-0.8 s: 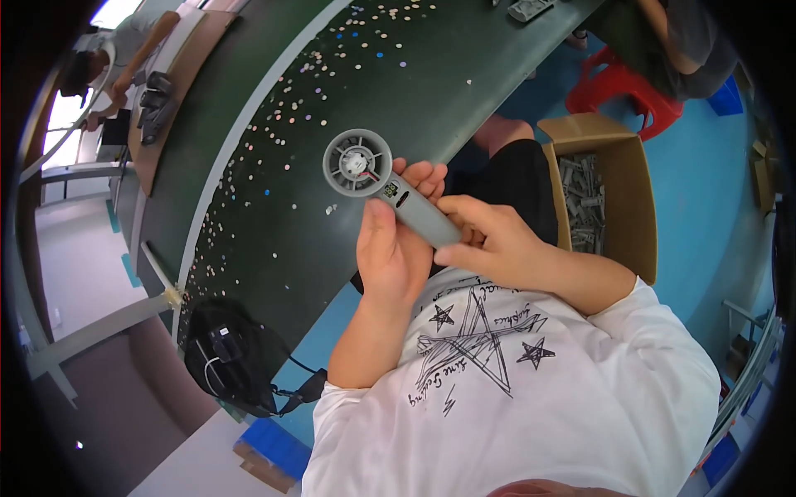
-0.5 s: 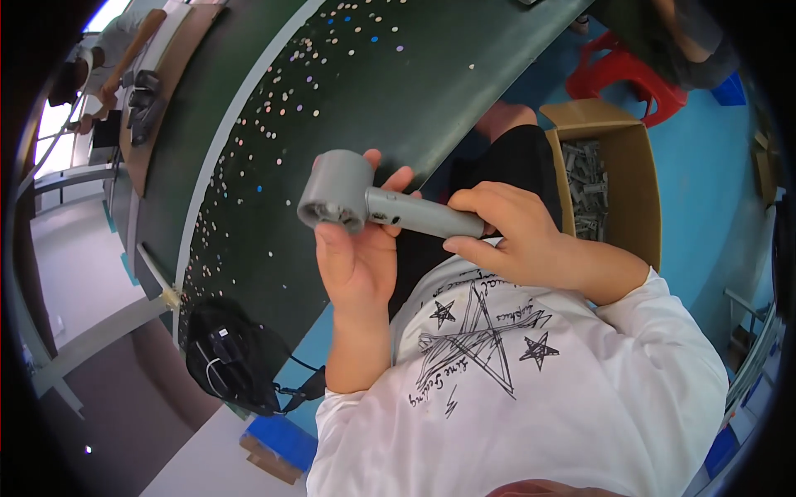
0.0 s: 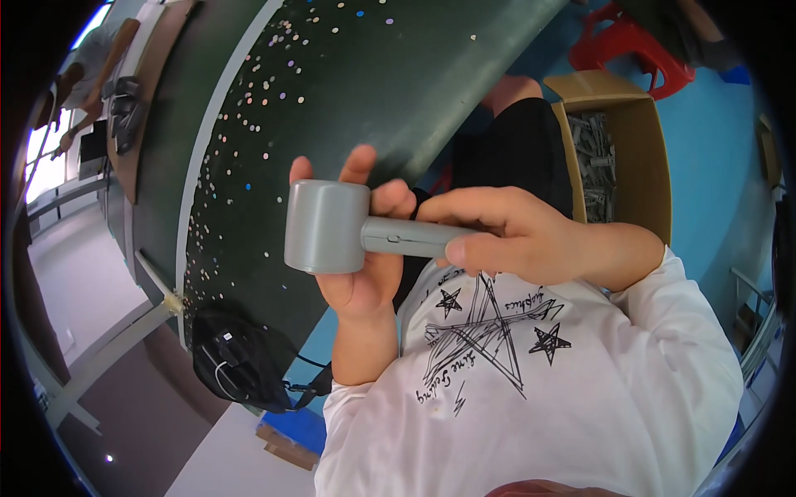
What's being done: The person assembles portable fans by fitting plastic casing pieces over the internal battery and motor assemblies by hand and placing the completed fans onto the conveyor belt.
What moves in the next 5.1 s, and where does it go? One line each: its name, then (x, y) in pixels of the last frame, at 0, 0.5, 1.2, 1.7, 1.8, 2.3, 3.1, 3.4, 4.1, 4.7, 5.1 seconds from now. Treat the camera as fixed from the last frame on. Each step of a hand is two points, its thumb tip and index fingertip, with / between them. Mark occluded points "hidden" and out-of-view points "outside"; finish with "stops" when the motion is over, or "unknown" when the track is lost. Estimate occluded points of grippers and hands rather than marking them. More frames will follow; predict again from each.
grey handheld portable fan: (367, 232) (385, 174) (410, 176) (411, 241) (409, 246) (407, 263) (400, 272) (437, 284) (438, 269) (391, 225) (409, 154)
left hand: (293, 269)/(298, 158) (427, 218)/(380, 163) (439, 214)/(432, 176) (425, 274)/(318, 182) (435, 285)/(324, 187) (444, 311)/(332, 221) (432, 327)/(337, 261) (457, 329)/(395, 264) (456, 307)/(408, 231) (385, 264)/(322, 174) (407, 182)/(352, 127)
right hand: (452, 258)/(422, 230) (465, 228)/(431, 177) (478, 222)/(455, 175) (491, 241)/(441, 241) (476, 265)/(438, 228) (434, 264)/(456, 279) (461, 280)/(448, 312) (480, 335)/(462, 332) (459, 326)/(461, 318) (426, 281)/(409, 265) (453, 209)/(425, 169)

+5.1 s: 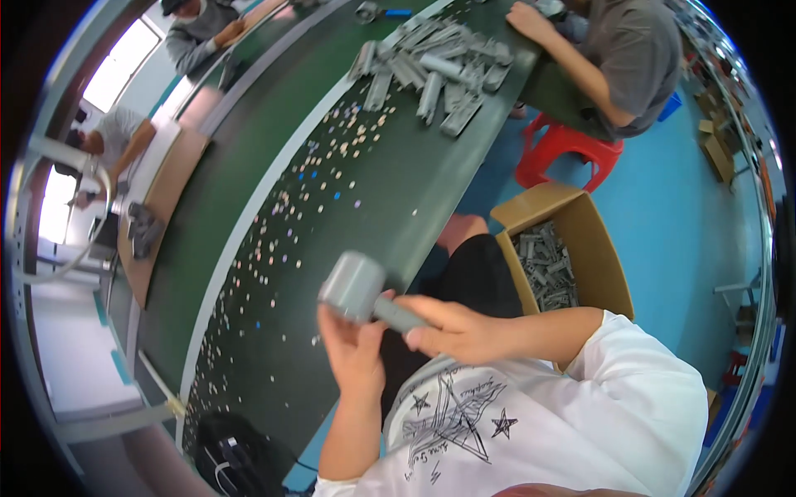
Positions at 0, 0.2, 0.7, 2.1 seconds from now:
grey handheld portable fan: (377, 303) (380, 289) (363, 298) (350, 405)
left hand: (375, 324)/(337, 284) (411, 312)/(389, 278) (395, 318)/(377, 283) (328, 465)/(276, 404)
right hand: (410, 339)/(390, 312) (417, 335)/(397, 280) (400, 348)/(375, 296) (408, 393)/(396, 379)

